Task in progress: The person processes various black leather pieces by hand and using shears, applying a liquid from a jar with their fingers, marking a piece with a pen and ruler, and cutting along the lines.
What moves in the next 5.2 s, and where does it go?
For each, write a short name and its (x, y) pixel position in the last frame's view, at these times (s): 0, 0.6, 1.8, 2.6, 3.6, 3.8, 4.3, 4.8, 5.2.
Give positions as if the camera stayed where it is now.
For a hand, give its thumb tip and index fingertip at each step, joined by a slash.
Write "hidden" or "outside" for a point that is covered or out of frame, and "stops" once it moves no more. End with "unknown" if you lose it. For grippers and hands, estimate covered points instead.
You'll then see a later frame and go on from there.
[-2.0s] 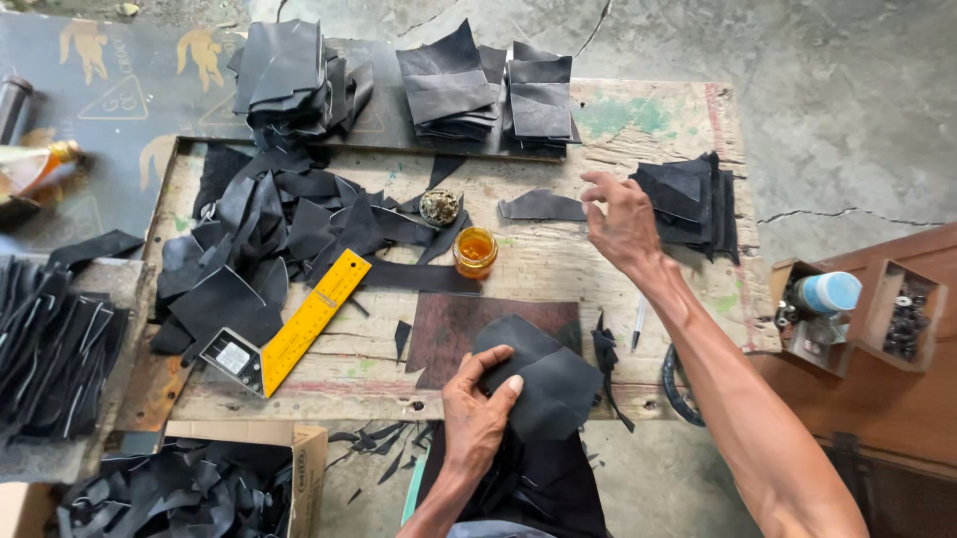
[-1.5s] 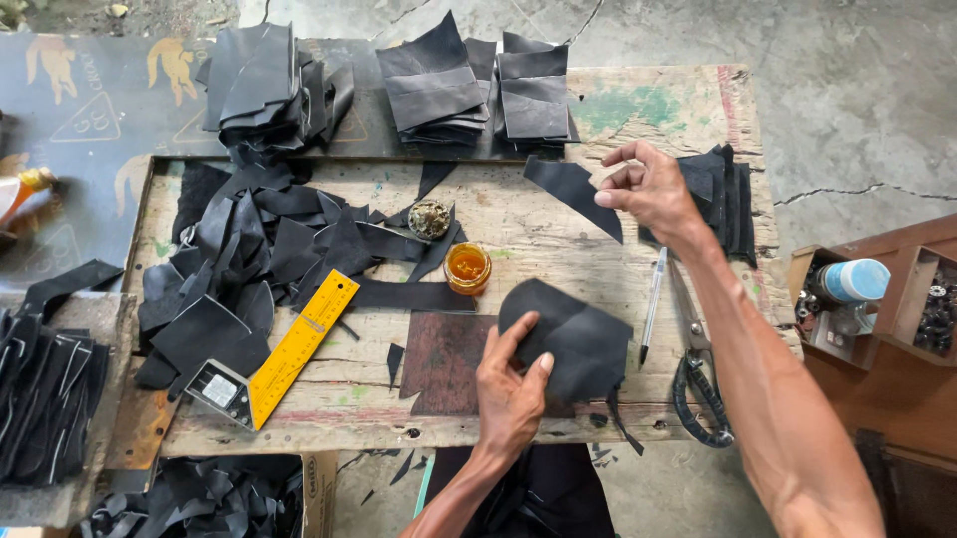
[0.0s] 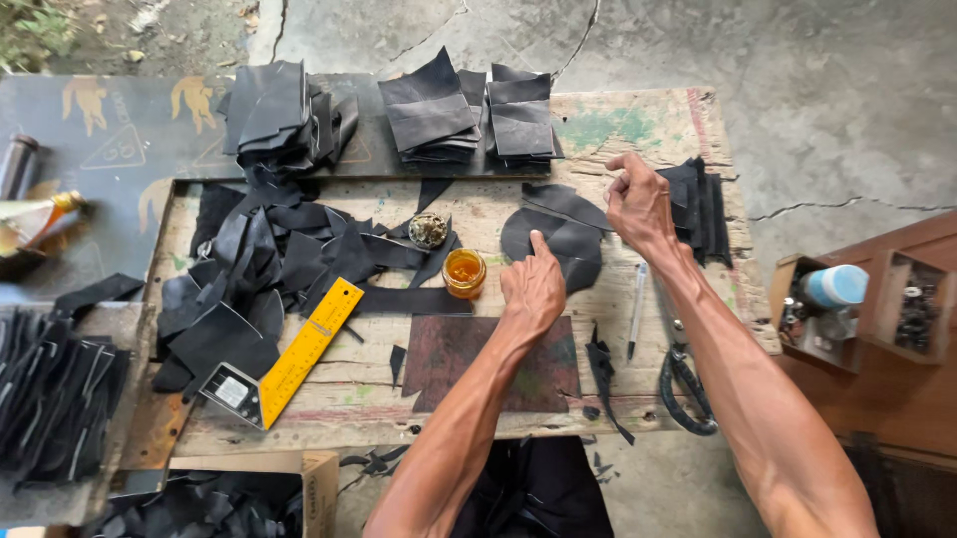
rounded black leather piece: (553, 248) (502, 274) stops
glue-crusted round jar lid: (428, 229) (422, 237) (346, 403) (442, 528) (454, 511) (451, 516) (448, 515) (454, 511) (441, 515)
left hand: (545, 266)/(526, 222) (418, 231)/(398, 190) (348, 453)/(311, 392) outside/(432, 491) (427, 512)/(455, 507) (421, 528)/(437, 502) (420, 529)/(427, 494) (417, 513)/(435, 488) (431, 513)/(436, 503)
right hand: (619, 189)/(612, 167) (593, 275)/(606, 229) (456, 463)/(461, 407) outside/(446, 526) outside outside outside/(465, 537) outside outside

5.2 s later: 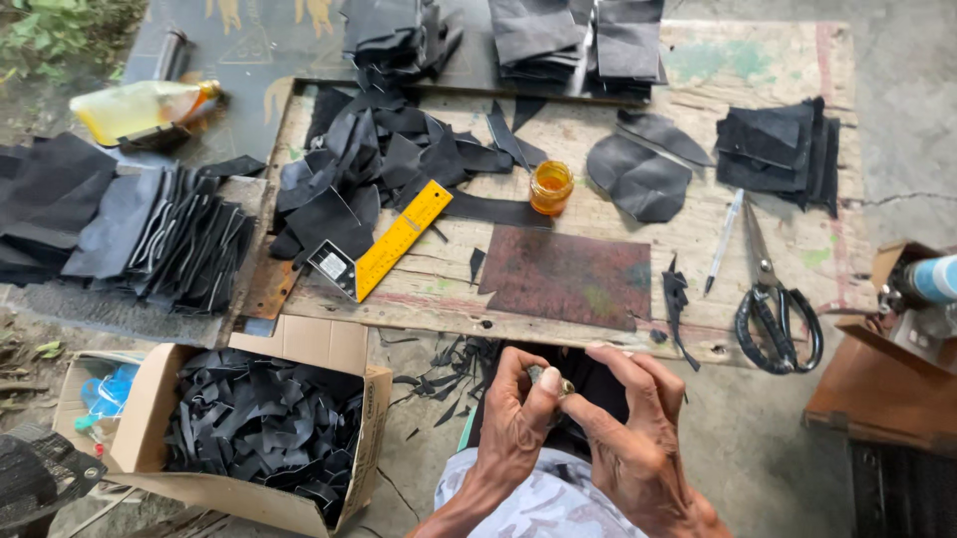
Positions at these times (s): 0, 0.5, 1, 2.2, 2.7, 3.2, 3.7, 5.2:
rounded black leather piece: (637, 179) (637, 179) (637, 179) (664, 192) (574, 291) (569, 300) (575, 304) (571, 307)
glue-crusted round jar lid: (550, 387) (459, 283) (552, 185) (540, 171) stops
left hand: (551, 375)/(547, 376) (458, 281)/(450, 262) (564, 196)/(538, 172) (633, 203)/(639, 183) (528, 293)/(528, 279) (528, 299)/(524, 279) (533, 304)/(524, 289) (520, 332)/(516, 276)
right hand: (583, 410)/(563, 395) (593, 296)/(634, 222) (551, 208)/(602, 153) (662, 338)/(672, 299) (588, 365)/(594, 326) (644, 382)/(651, 338) (588, 352)/(629, 286) (659, 329)/(686, 282)

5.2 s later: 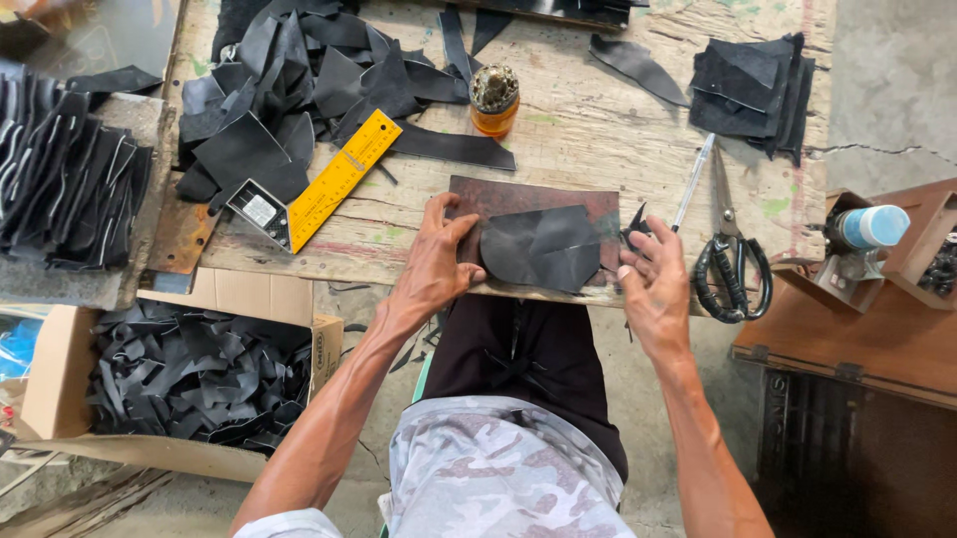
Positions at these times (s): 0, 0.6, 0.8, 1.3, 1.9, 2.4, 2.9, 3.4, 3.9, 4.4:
rounded black leather piece: (540, 248) (540, 248) (538, 258) (542, 255) (563, 248) (563, 248) (563, 248) (558, 266) (548, 276) (549, 280)
narrow curved black leather piece: (639, 67) (639, 67) (639, 67) (639, 67) (639, 67) (637, 95) (619, 166) (580, 215) (562, 231) (563, 236)
reddish-brown rectangular template: (534, 236) (532, 246) (534, 244) (535, 246) (535, 287) stops
long black leather strip: (453, 146) (453, 146) (453, 146) (453, 146) (476, 174) (451, 184) stops
left hand: (480, 278)/(474, 218) (473, 278)/(472, 234) (479, 249)/(470, 250) (480, 266)/(470, 261) (508, 174)/(471, 83) (483, 150)/(453, 96) (568, 168)/(567, 111) (532, 222)/(559, 193) (514, 230)/(545, 212) (511, 237)/(544, 220)
right hand: (622, 271)/(651, 222) (610, 280)/(642, 231) (565, 316)/(607, 249) (566, 311)/(604, 244) (624, 275)/(655, 225) (677, 123)/(685, 83) (663, 166)/(667, 112) (570, 313)/(570, 283) (552, 327)/(549, 284) (557, 330)/(554, 285)

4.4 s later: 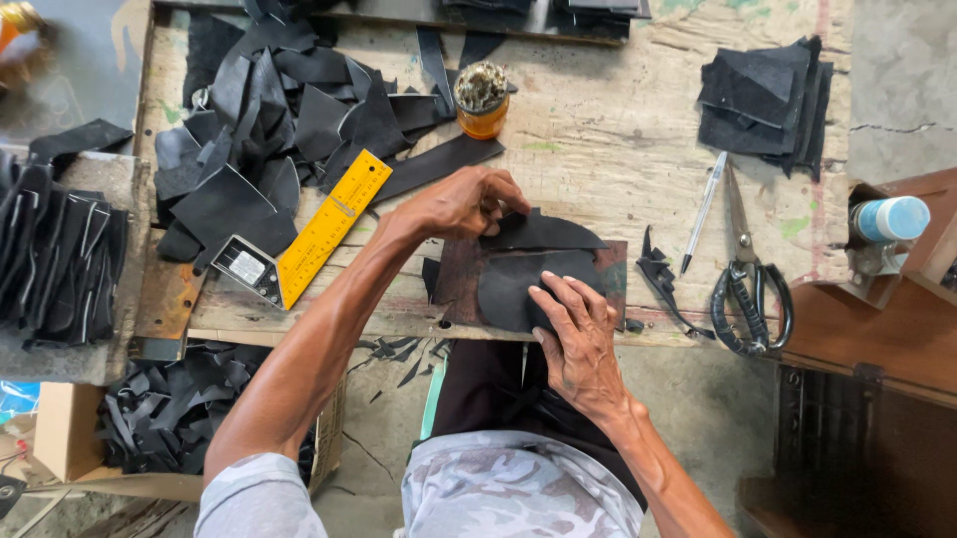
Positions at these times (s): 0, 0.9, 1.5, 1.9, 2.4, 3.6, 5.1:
rounded black leather piece: (528, 288) (553, 240) outside outside outside stops
narrow curved black leather piece: (544, 233) outside outside outside outside stops
rectangular black leather piece: (749, 88) (749, 88) (749, 88) (749, 88) (749, 88) (791, 64) (476, 332)
small angular black leather piece: (764, 70) (764, 70) (764, 70) (764, 70) (764, 70) (814, 64) (589, 313)
left hand: (490, 234)/(525, 214) outside outside outside (761, 2)/outside (800, 48)/(812, 37) (471, 349)/(483, 331)
right hand: (540, 333)/(535, 289) (574, 253)/(629, 176) outside outside outside (797, 132)/(869, 62) (582, 348)/(631, 303)

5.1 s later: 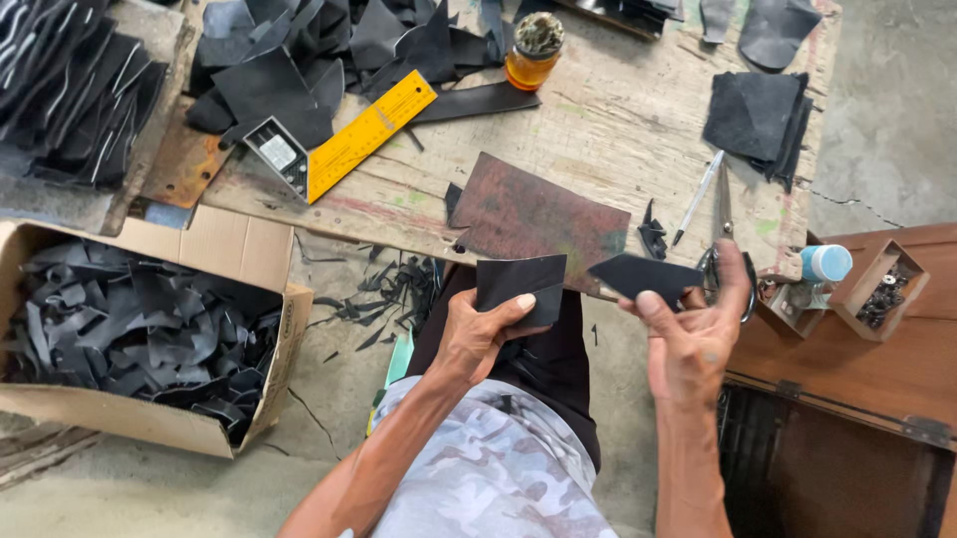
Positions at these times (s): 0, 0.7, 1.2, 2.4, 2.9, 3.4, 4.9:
rectangular black leather piece: (520, 288) (523, 301) (523, 303) (522, 300) (524, 300) (523, 301) (525, 316)
small angular black leather piece: (646, 278) (586, 300) (583, 300) (587, 296) stops
left hand: (524, 299)/(528, 288) (535, 320)/(534, 287) (535, 320)/(532, 292) (535, 319)/(528, 290) (538, 317)/(533, 290) (538, 316)/(533, 290) (552, 315)/(558, 293)
right hand: (652, 301)/(703, 265) (595, 316)/(597, 293) (591, 315)/(596, 291) (570, 328)/(589, 301) (566, 329)/(590, 299) (564, 330)/(586, 298) (574, 325)/(592, 291)

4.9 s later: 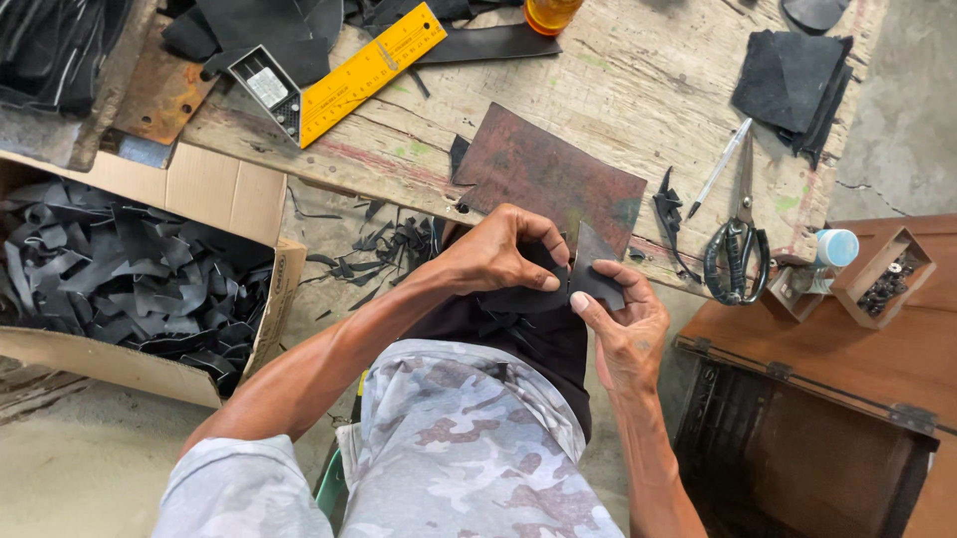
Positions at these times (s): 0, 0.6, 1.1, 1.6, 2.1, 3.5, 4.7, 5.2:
small angular black leather piece: (595, 267) (592, 267) (594, 268) (588, 273) (584, 277) (578, 280) (574, 284) (572, 285)
right hand: (576, 300)/(598, 266) (571, 301)/(592, 264) (571, 299)/(595, 264) (566, 304)/(584, 272) (568, 303)/(579, 266) (562, 297)/(575, 270) (563, 290)/(578, 268) (562, 290)/(582, 261)

